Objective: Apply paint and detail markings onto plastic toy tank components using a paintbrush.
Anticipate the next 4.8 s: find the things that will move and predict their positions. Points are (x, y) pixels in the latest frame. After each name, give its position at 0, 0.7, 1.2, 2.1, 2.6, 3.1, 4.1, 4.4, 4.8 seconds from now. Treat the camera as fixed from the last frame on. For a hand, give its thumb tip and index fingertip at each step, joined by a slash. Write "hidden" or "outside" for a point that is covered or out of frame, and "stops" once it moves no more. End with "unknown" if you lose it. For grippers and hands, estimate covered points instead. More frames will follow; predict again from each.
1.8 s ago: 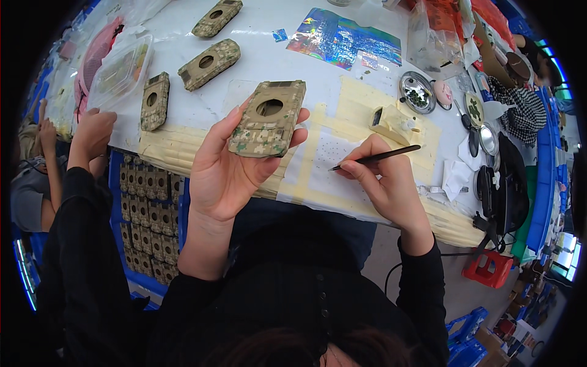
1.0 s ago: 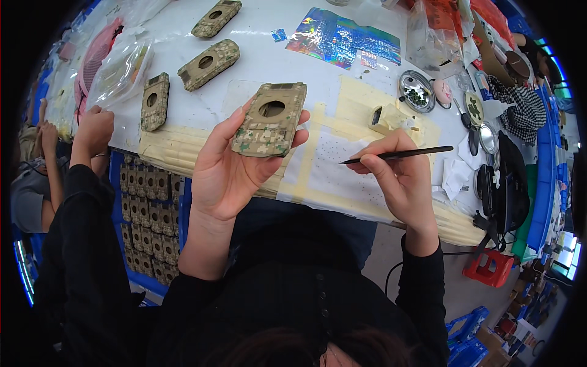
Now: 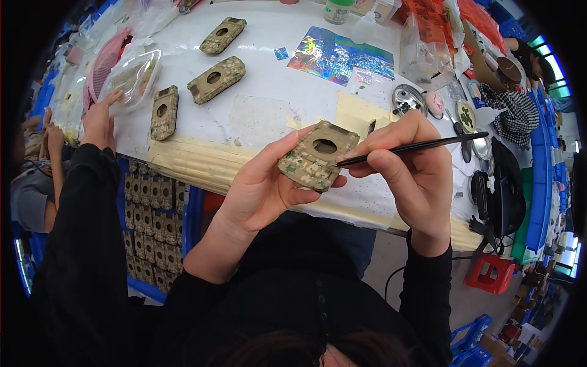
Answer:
camouflage toy tank hull: (319, 156) (321, 155) (321, 154) (322, 154) (314, 147) (325, 147) (264, 106) stops
black tweezers: (416, 151) (412, 148) (412, 151) (411, 150) (456, 161) (458, 181) (450, 181) stops

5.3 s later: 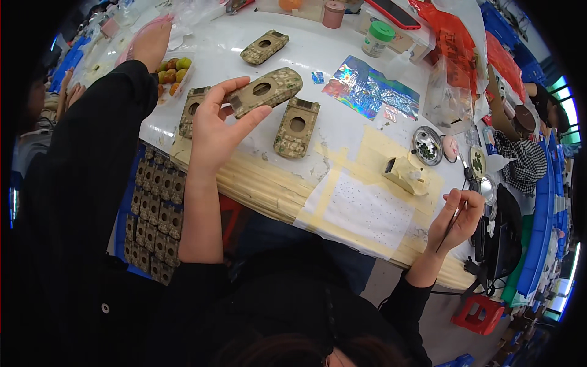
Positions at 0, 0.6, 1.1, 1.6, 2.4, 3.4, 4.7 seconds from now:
camouflage toy tank hull: (265, 92) (318, 151) (346, 160) (285, 116) (274, 108) (346, 164) (367, 185)
black tweezers: (452, 222) (454, 237) (420, 233) (430, 243) (429, 243) (441, 215) (429, 239)
thin applicator with yellowish handle: (419, 180) (419, 180) (419, 180) (419, 180) (419, 180) (419, 180) (405, 208)
left hand: (266, 111)/(247, 82) (293, 153)/(308, 111) (319, 141)/(336, 131) (245, 103)/(284, 98) (248, 95)/(286, 95) (320, 147)/(353, 148) (349, 167)/(376, 167)
right hand: (454, 189)/(456, 198) (461, 203)/(454, 197) (388, 209)/(413, 189) (409, 215)/(426, 199) (422, 217)/(429, 202) (435, 184)/(443, 183) (408, 207)/(417, 206)

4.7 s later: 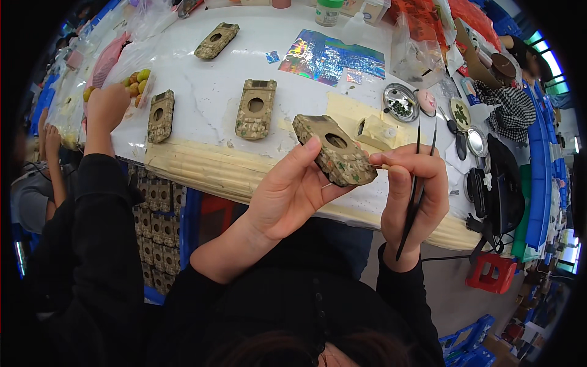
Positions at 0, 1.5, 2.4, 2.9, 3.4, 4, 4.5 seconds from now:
camouflage toy tank hull: (335, 150) (267, 136) (276, 146) stops
black tweezers: (414, 195) (394, 208) (362, 165) stops
thin applicator with yellowish handle: (380, 166) (398, 134) stops
left hand: (310, 133)/(344, 130) (227, 128)/(276, 113) (243, 136)/(277, 121) (244, 136)/(278, 121) unknown
right hand: (383, 164)/(393, 161) (379, 207)/(389, 156) (333, 162)/(331, 161) stops

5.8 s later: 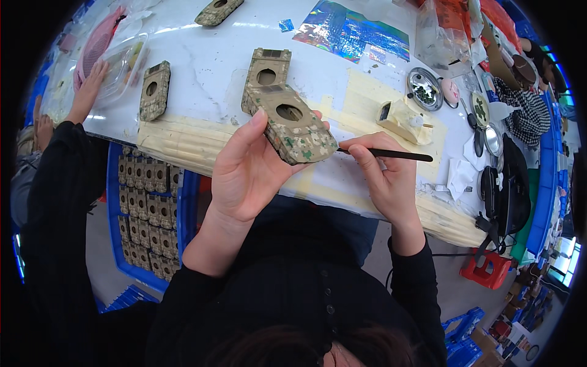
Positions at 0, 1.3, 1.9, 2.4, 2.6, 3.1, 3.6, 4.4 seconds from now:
black tweezers: (385, 153) (443, 192) (439, 190) (445, 194) (449, 196) (353, 359) (347, 353) (483, 207)
right hand: (351, 148)/(350, 147) (393, 180)/(388, 166) (386, 179)/(382, 165) unknown

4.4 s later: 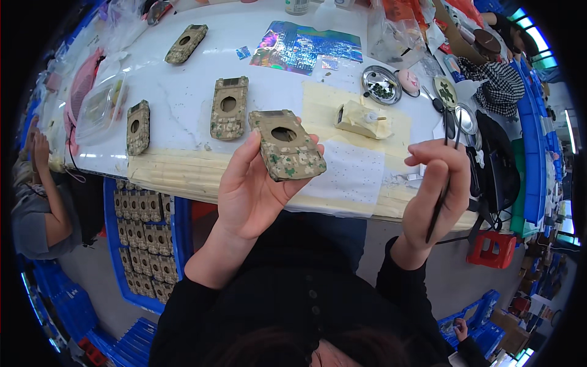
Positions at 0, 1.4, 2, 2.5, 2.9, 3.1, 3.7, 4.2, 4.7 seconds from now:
camouflage toy tank hull: (286, 144) (310, 148) (310, 149) (311, 150) (288, 144) (279, 143) (283, 147) (297, 163) hidden
black tweezers: (445, 182) (397, 165) (390, 162) (399, 159) (417, 140) (400, 136) (396, 196) (384, 189) (384, 189)
thin applicator with yellowish handle: (381, 118) (359, 151) (348, 150) (360, 145) (391, 113) (379, 114) (374, 118) stops
left hand: (246, 131)/(297, 121) (270, 132)/(322, 126) unknown
right hand: (426, 155)/(417, 150) (360, 153)/(363, 140) (349, 151)/(354, 143) (370, 145)/(368, 138) (400, 116)/(406, 116) (385, 120)/(393, 111) (373, 194)/(373, 183) (358, 189)/(362, 184) (357, 189)/(361, 185)

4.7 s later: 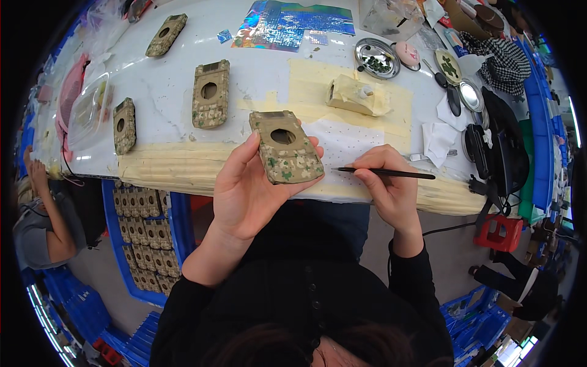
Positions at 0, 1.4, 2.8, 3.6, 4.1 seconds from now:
camouflage toy tank hull: hidden (286, 146) (314, 152) stops
black tweezers: (385, 172) (386, 172) (404, 178) (401, 176) (399, 175)
right hand: (355, 172)/(360, 168) (361, 172)/(363, 169) (344, 190)/(350, 167) unknown

